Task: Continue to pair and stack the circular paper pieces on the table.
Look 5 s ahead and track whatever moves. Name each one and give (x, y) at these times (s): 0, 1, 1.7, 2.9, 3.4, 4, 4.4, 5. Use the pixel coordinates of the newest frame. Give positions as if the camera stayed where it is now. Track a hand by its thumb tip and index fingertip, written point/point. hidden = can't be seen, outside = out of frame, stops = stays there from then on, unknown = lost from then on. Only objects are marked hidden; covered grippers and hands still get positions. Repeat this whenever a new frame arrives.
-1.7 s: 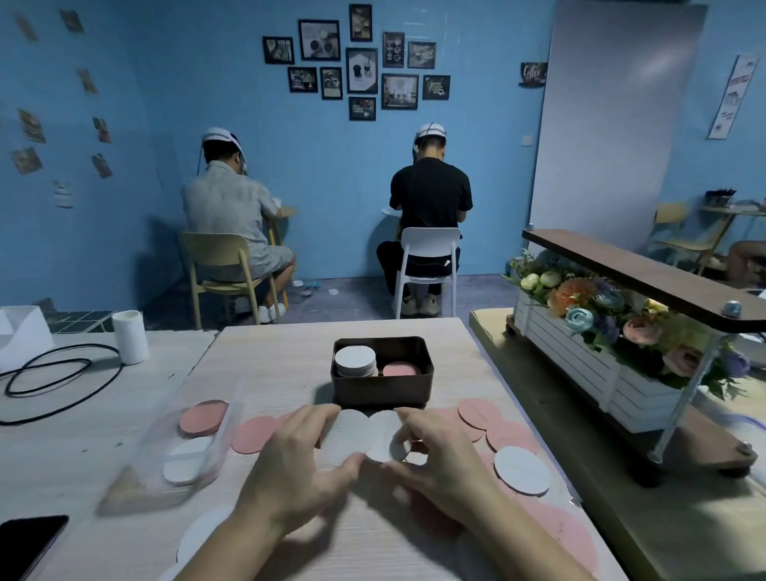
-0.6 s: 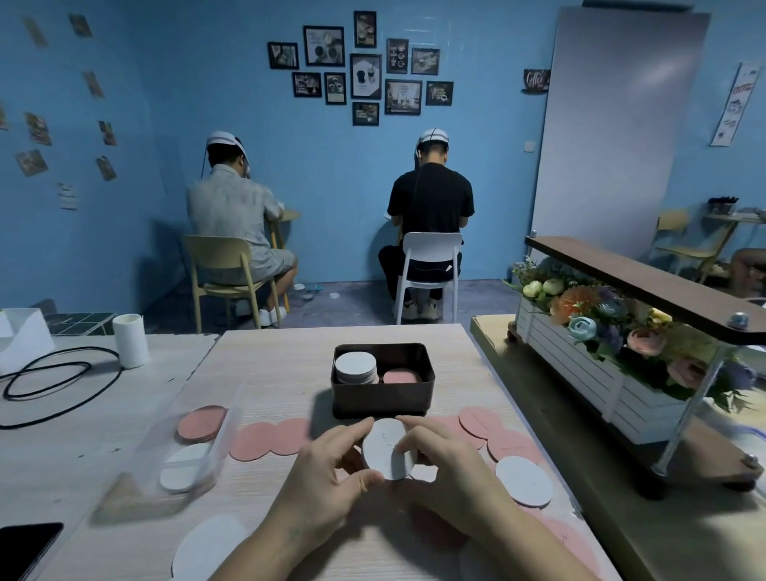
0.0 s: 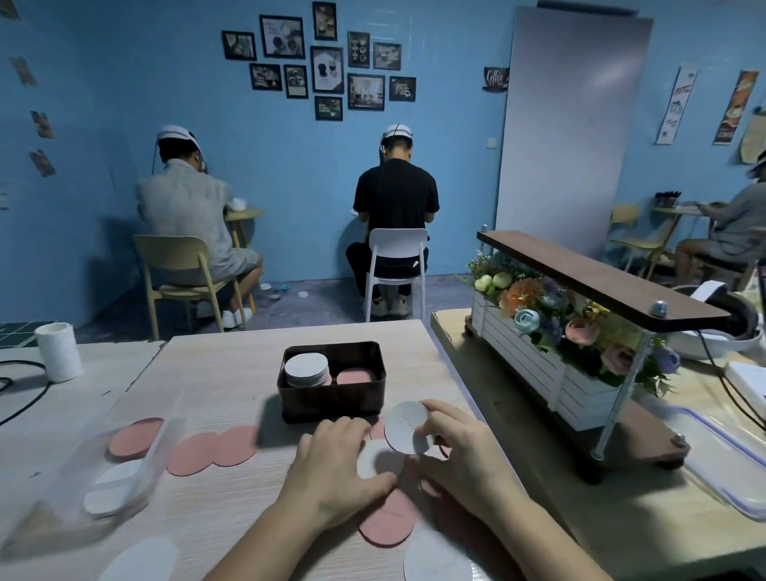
stack of white and pink paper discs: (408, 428) (328, 451) (395, 440) (357, 488) (389, 547) (431, 536) (470, 506) (444, 521)
white paper disc: (379, 461) (310, 456) (390, 443) hidden hidden hidden hidden hidden
pink paper disc: (388, 517) hidden (402, 510) (358, 478) (387, 529) (426, 522) (463, 493) (439, 510)
white paper disc: (437, 558) (437, 558) (437, 558) (437, 558) (437, 558) (437, 558) (440, 557) (394, 498)
left hand: (396, 475)/(374, 440) (313, 445)/(312, 439) (397, 528)/(391, 491) (369, 532)/(356, 451) outside/(372, 507) (409, 577)/(410, 503) outside/(415, 558) (419, 558)/(386, 501)
right hand: (413, 460)/(427, 446) (335, 483)/(336, 442) (407, 470)/(418, 458) (352, 527)/(377, 471) outside/(416, 550) (428, 576)/(462, 556) (462, 545)/(499, 524) (429, 551)/(461, 542)

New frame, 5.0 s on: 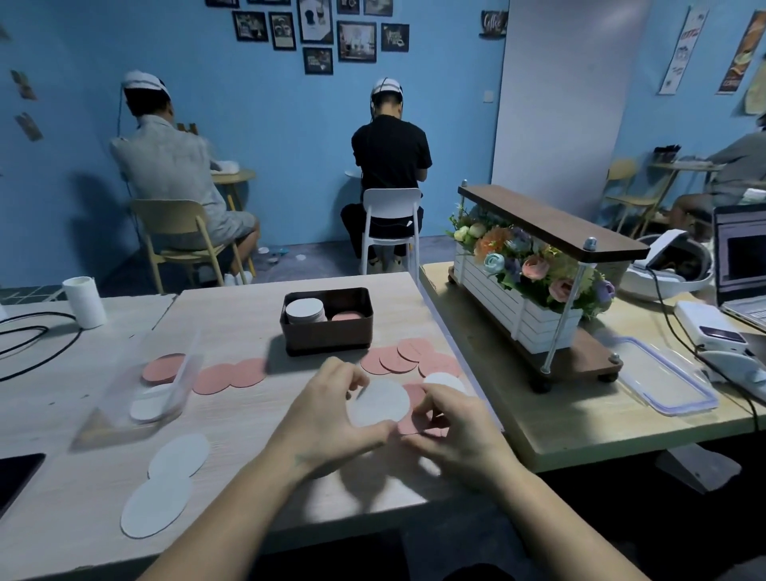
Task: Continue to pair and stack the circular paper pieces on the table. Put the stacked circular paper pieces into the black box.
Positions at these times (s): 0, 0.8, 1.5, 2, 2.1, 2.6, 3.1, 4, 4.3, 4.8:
stack of white and pink paper discs: (413, 409) (356, 392) (341, 292) (341, 297) (339, 298) (341, 315) stops
stack of mostly pink paper discs: (471, 429) (471, 429) (471, 429) hidden hidden hidden hidden (460, 431) (465, 423) (458, 411)
white paper disc: (378, 404) (358, 393) (343, 293) hidden hidden hidden hidden hidden hidden hidden
left hand: (391, 430)/(368, 396) (349, 423)/(355, 373) (312, 310)/(328, 294) (293, 296)/(316, 289) (295, 299)/(316, 293) (295, 304)/(315, 301) (302, 292)/(311, 290) (419, 431)/(419, 425) (439, 417)/(413, 408) (413, 404)/(394, 402)
right hand: (403, 433)/(425, 423) (360, 423)/(377, 404) (343, 311)/(355, 295) (339, 307)/(352, 294) (331, 310)/(349, 296) (338, 311)/(347, 304) (351, 290)/(354, 294) (455, 455)/(471, 432) (454, 437)/(466, 407) (448, 422)/(457, 398)

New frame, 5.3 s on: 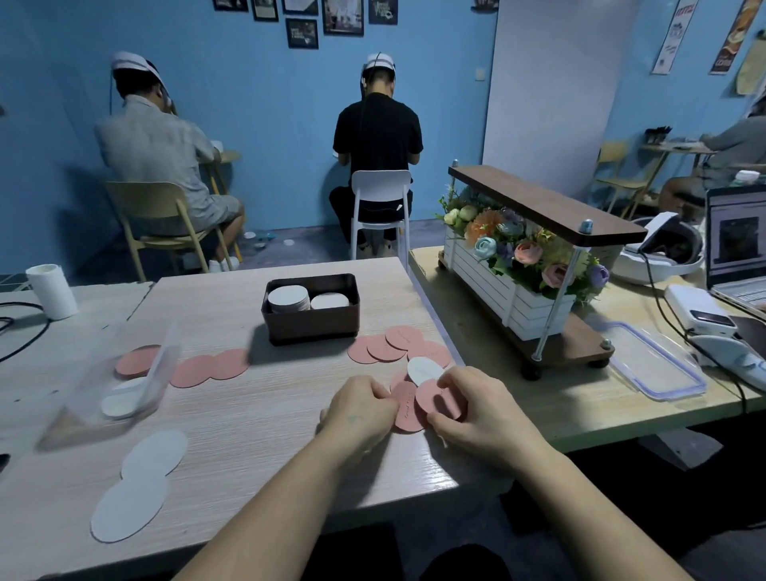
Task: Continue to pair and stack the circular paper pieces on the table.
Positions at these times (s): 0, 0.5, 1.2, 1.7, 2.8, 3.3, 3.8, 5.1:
stack of mostly pink paper discs: (439, 400) (391, 395) (397, 397) (440, 377) (376, 390) (423, 368) (421, 370) (446, 336)
pink paper disc: (407, 409) (384, 394) (397, 398) (439, 378) hidden hidden hidden hidden
pink paper disc: (401, 383) hidden hidden (404, 387) (375, 392) (422, 371) (421, 373) hidden
white paper disc: (425, 371) (425, 371) (425, 371) (425, 371) hidden (392, 383) (363, 376) (444, 338)
left hand: (387, 408)/(393, 409) (365, 394)/(362, 394) (385, 393)/(382, 389) (422, 408)/(394, 381) (385, 412)/(371, 383) (400, 392)/(382, 366) (375, 389)/(354, 367) (431, 366)/(418, 343)
right hand: (429, 414)/(441, 391) (386, 424)/(397, 373) (394, 426)/(397, 383) (431, 398)/(443, 363) (384, 416)/(378, 356) (416, 391)/(431, 382) (414, 392)/(430, 379) (439, 357)/(456, 347)

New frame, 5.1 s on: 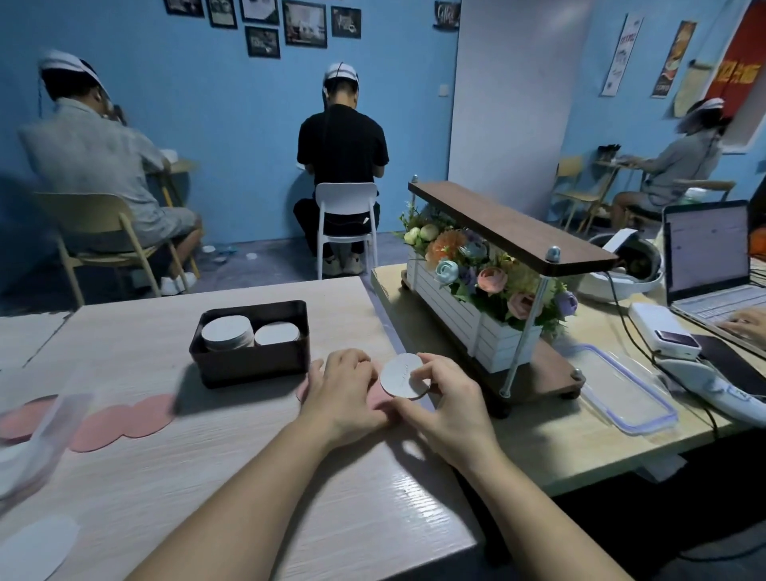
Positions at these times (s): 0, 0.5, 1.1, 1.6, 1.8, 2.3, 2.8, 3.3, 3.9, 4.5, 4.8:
stack of mostly pink paper discs: (405, 376) (352, 406) (308, 424) (339, 419) (341, 423) (360, 418) (373, 406) (372, 409) (296, 425) (291, 432) (308, 431)
white paper disc: (405, 375) (349, 406) hidden hidden hidden hidden hidden hidden hidden hidden hidden
pink paper disc: (359, 372) (359, 372) (359, 372) (359, 372) (359, 372) (359, 372) (366, 369) (348, 369) (291, 424) (291, 432) (308, 431)
pink paper disc: (379, 397) (320, 411) (306, 424) (339, 419) (341, 423) (360, 418) (373, 406) (372, 409) hidden hidden hidden
left hand: (389, 408)/(376, 379) (335, 442)/(322, 384) (306, 466)/(305, 394) (318, 440)/(332, 414) (323, 444)/(339, 421) (308, 414)/(325, 408) (371, 377)/(361, 342) (332, 359)/(341, 346) (274, 424)/(271, 415) (277, 467)/(287, 405) (299, 462)/(313, 406)
right hand: (398, 398)/(417, 387) (347, 432)/(360, 413) (308, 450)/(323, 437) (336, 454)/(348, 431) (337, 455)/(351, 434) (358, 448)/(378, 437) (370, 436)/(390, 423) (366, 440)/(387, 423) (309, 452)/(320, 430) (295, 467)/(310, 447) (310, 459)/(330, 446)

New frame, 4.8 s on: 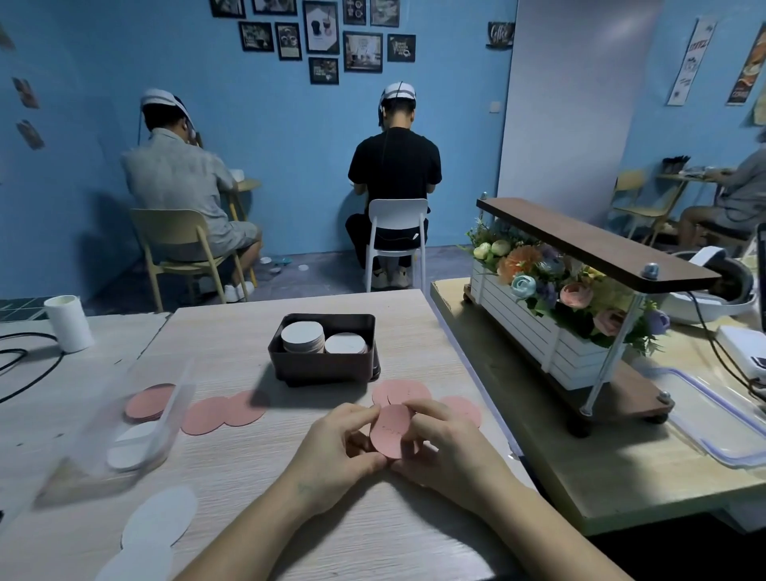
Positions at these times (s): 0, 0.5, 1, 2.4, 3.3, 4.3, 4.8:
stack of mostly pink paper discs: (394, 431) (455, 407) (443, 416) (486, 398) (375, 431) (419, 405) (445, 397)
pink paper disc: (394, 431) (456, 406) (445, 415) hidden hidden hidden hidden
pink paper disc: (408, 393) (413, 397) (395, 401) (485, 397) hidden hidden hidden
pink paper disc: (460, 413) hidden hidden (453, 410) (375, 431) (419, 405) (445, 397)
pink paper disc: (387, 394) (387, 394) (387, 394) (387, 394) (387, 394) (387, 394) (412, 389)
left hand: (385, 460)/(399, 407) (427, 406)/(410, 375) (412, 423)/(390, 365) (470, 421)/(441, 401) (385, 458)/(375, 403) (396, 411)/(400, 384) (412, 400)/(400, 388)
right hand: (396, 458)/(414, 447) (452, 431)/(476, 429) (442, 443)/(463, 434) (479, 424)/(494, 411) (377, 463)/(389, 433) (417, 432)/(438, 424) (439, 421)/(459, 416)

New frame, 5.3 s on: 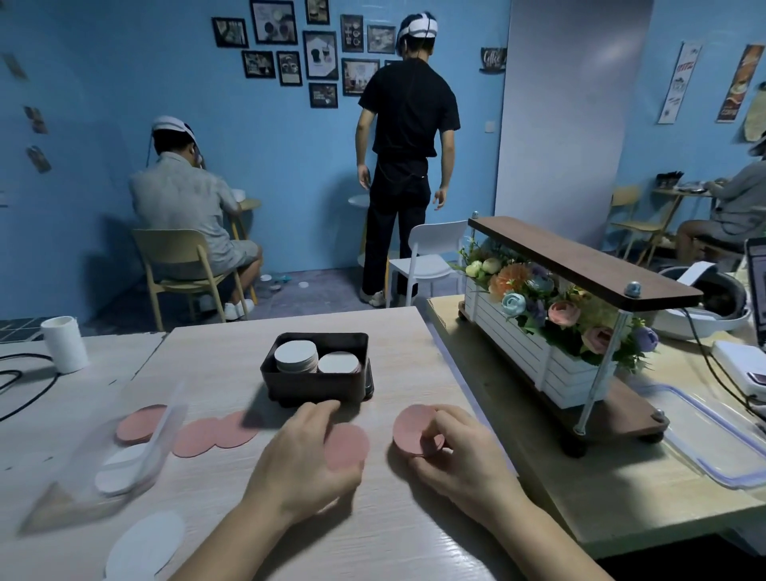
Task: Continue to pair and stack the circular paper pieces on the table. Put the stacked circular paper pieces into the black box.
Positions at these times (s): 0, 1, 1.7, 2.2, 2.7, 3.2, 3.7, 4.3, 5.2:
stack of mostly pink paper discs: (418, 430) (307, 451) (280, 466) (235, 481) (212, 507) (279, 467) (292, 424) (335, 324) (332, 354)
pink paper disc: (346, 447) (305, 452) (278, 467) (232, 483) (208, 510) (276, 468) hidden hidden hidden
white paper disc: (145, 546) (145, 546) (145, 546) (152, 540) (129, 572) (259, 469) (297, 424) (338, 325) (335, 357)
left hand: (361, 464)/(344, 402) (308, 488)/(303, 448) (254, 501)/(280, 457) (165, 556)/(151, 525) outside/(115, 531) (254, 503)/(248, 437) (298, 452)/(293, 414) (321, 348)/(335, 326) (317, 364)/(337, 348)
right hand: (412, 456)/(435, 449) (317, 478)/(329, 462) (291, 497)/(299, 482) (243, 511)/(252, 499) (216, 543)/(232, 528) (282, 498)/(275, 462) (291, 455)/(310, 424) (343, 348)/(348, 332) (335, 358)/(338, 348)

